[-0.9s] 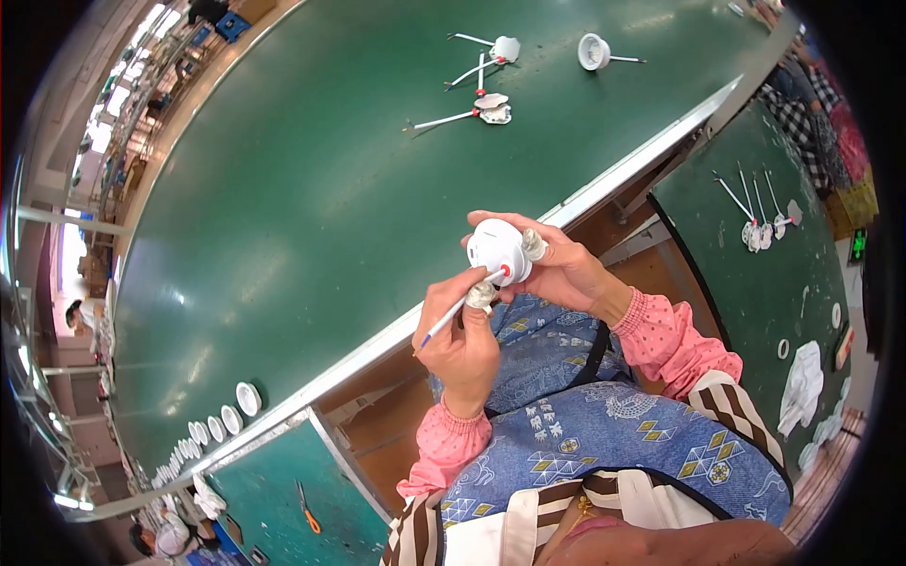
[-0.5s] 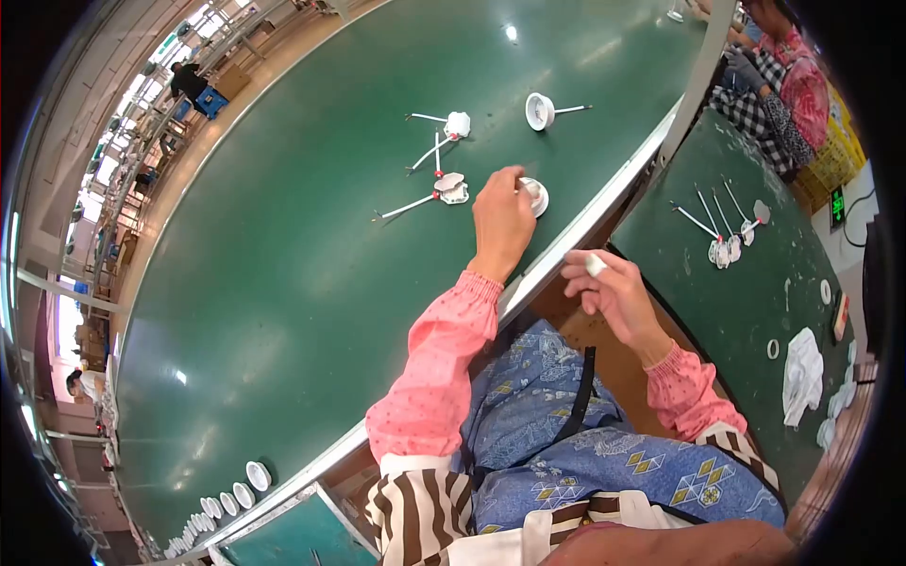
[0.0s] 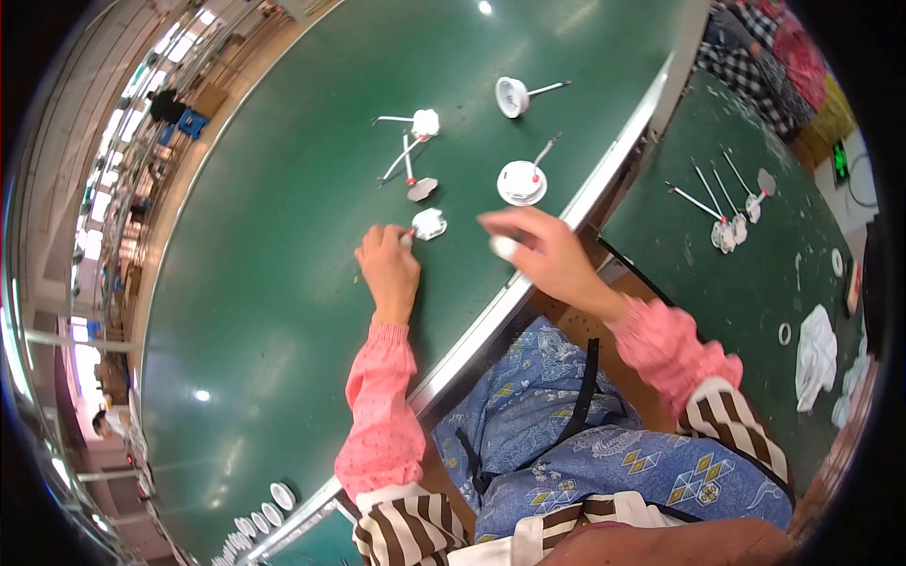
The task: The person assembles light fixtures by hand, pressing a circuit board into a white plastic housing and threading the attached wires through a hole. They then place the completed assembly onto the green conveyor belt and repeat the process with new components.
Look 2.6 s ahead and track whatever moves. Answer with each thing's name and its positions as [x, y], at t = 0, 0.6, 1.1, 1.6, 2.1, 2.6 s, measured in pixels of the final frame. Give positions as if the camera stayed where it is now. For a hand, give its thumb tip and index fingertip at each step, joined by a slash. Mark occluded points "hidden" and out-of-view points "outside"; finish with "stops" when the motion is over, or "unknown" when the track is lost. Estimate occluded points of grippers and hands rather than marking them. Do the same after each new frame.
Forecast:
circuit board with white wire and red grommet: [428, 224] [423, 262] [412, 256] [420, 357] [429, 292] [498, 240]
left hand: [404, 240]/[404, 233] [397, 284]/[395, 276] [401, 288]/[397, 279] [402, 398]/[406, 386] [275, 508]/[263, 504] [291, 470]/[277, 464]
right hand: [499, 244]/[486, 219] [418, 221]/[410, 203] [455, 279]/[446, 270] [417, 358]/[417, 353] [435, 293]/[432, 290] [506, 244]/[501, 237]

